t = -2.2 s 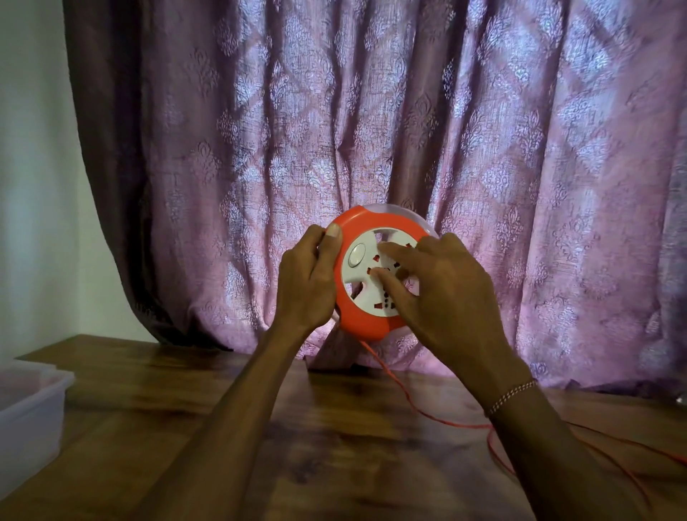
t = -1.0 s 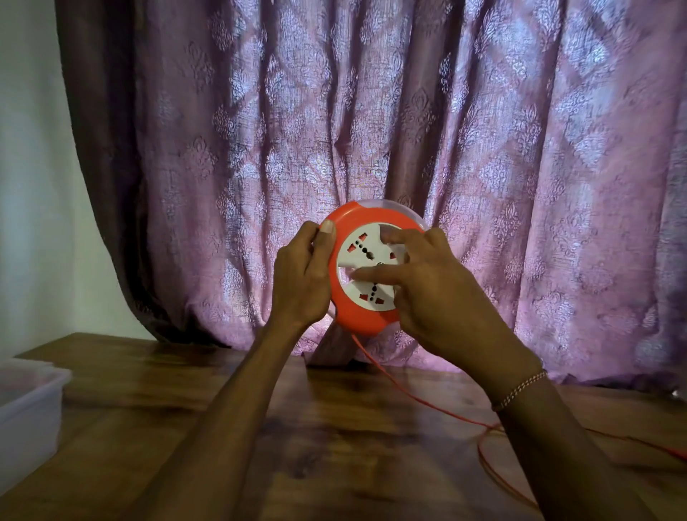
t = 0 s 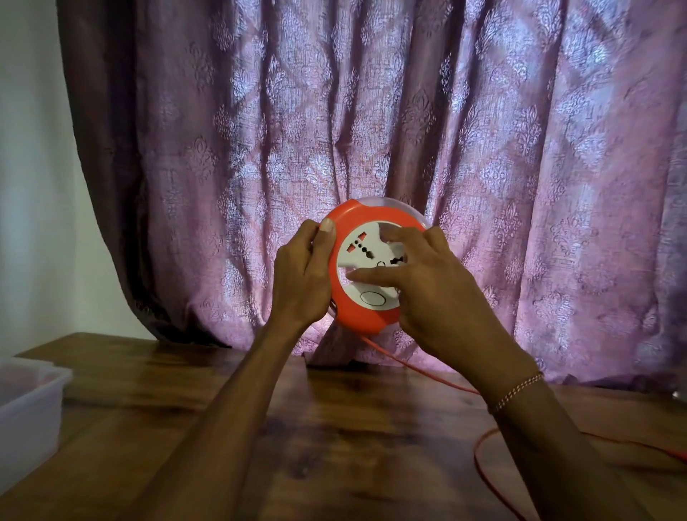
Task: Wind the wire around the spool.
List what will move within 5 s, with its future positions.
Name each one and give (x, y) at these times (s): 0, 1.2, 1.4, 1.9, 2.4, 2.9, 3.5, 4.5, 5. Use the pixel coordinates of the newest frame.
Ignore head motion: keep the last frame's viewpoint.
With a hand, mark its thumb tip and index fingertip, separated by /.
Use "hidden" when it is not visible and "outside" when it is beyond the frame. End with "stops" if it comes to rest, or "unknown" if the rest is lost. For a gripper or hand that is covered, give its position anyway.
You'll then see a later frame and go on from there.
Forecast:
right hand: (390, 307)/(356, 274) (384, 304)/(354, 273) (384, 299)/(361, 254) (373, 264)/(382, 242) (388, 289)/(355, 267) (354, 277)/(378, 230) (387, 301)/(355, 273) (358, 265)/(385, 230) (401, 272)/(360, 263)

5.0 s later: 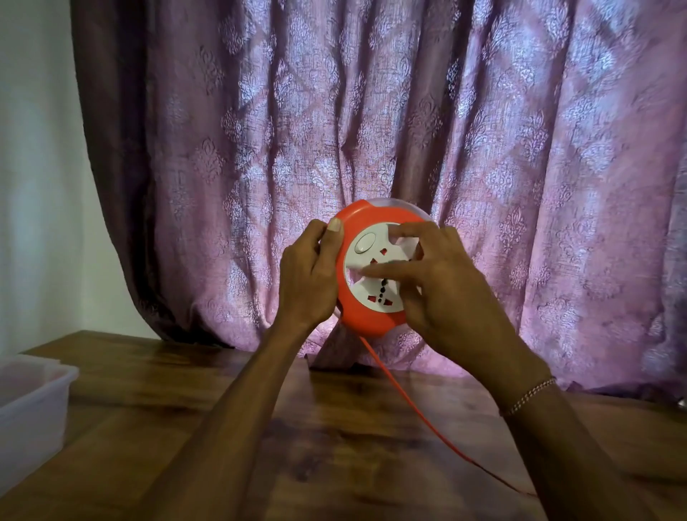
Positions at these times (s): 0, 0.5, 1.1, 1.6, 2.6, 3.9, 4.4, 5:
right hand: (407, 277)/(366, 267) (385, 295)/(372, 246) (397, 265)/(387, 250) (390, 298)/(363, 269) (401, 272)/(379, 266) (365, 280)/(389, 235) (392, 303)/(363, 285) (390, 309)/(360, 272)

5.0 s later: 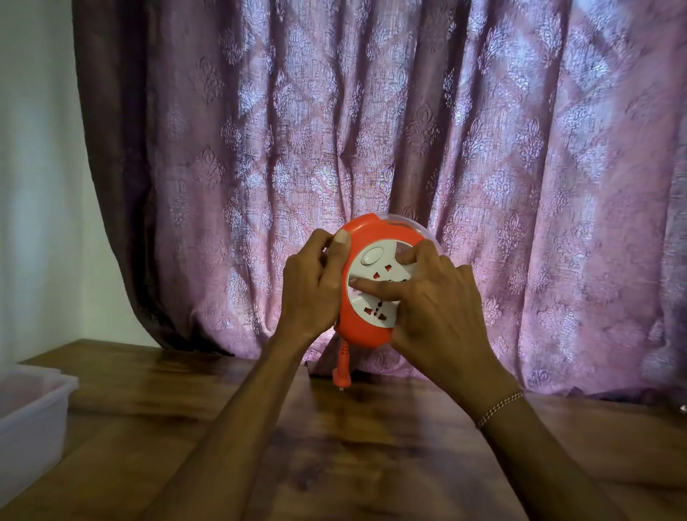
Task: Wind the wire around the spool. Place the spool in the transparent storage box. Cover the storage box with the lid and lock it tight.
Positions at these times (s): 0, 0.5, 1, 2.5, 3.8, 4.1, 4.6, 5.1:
orange and white extension cord spool: (388, 280) (384, 277) (395, 275) (95, 381) (364, 380) (353, 433) (349, 457) (349, 460)
transparent storage box with red latches: (31, 426) (31, 426) (31, 426) (14, 505) (374, 483) (372, 485) (375, 481) (371, 479)
left hand: (342, 230)/(339, 263) (336, 226)/(331, 261) (334, 220)/(336, 256) (69, 453)/(38, 472) (321, 511)/(306, 383) (320, 492)/(309, 391) (317, 488)/(299, 383) (142, 496)/(137, 408)
right hand: (389, 316)/(359, 279) (398, 297)/(361, 264) (426, 238)/(420, 246) (131, 328)/(151, 341) (358, 336)/(357, 343) (345, 379)/(351, 386) (342, 407)/(392, 437) (144, 392)/(196, 370)

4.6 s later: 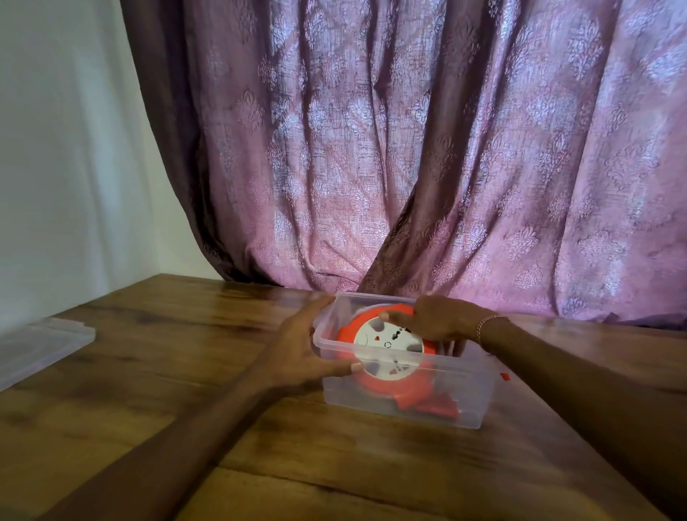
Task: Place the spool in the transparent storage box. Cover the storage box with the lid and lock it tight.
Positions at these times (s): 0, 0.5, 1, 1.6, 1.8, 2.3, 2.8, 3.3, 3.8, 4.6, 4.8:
transparent plastic box lid: (38, 348) (38, 348) outside outside outside (114, 278) (309, 277) (407, 313) (406, 321) (409, 332) (413, 332)
left hand: (362, 367)/(343, 294) (235, 361)/(222, 306) (21, 371)/outside outside outside (15, 259)/(47, 274) (259, 266)/(270, 261) (337, 290)/(346, 303) (338, 299)/(344, 307) (339, 307)/(341, 312) (340, 304)/(329, 309)
right hand: (380, 313)/(423, 338) (225, 293)/(261, 283) (43, 332)/(77, 314) (54, 319)/(76, 311) (97, 263)/(121, 284) (233, 233)/(228, 252) (391, 250)/(388, 264) (482, 290)/(475, 305) (484, 306)/(479, 290) (470, 309)/(469, 329) (486, 307)/(494, 337)

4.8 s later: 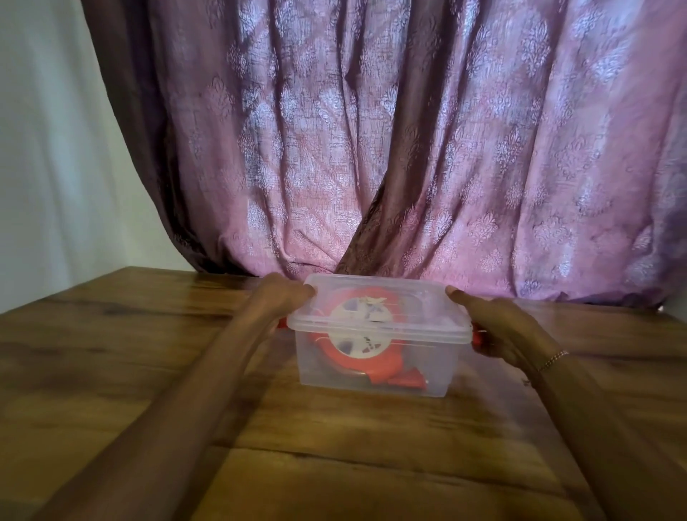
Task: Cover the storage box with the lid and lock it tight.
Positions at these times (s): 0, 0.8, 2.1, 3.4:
orange and white extension cord spool: (360, 333) (361, 333) (206, 322) outside
transparent storage box with red latches: (377, 350) (375, 349) (222, 329) outside
transparent plastic box lid: (380, 306) (376, 306) (219, 291) outside
left hand: (314, 288)/(303, 294) (311, 310)/(314, 295) (135, 300)/(148, 291) outside
right hand: (449, 286)/(457, 314) (443, 312)/(444, 296) (284, 282)/(283, 275) (17, 248)/(2, 272)

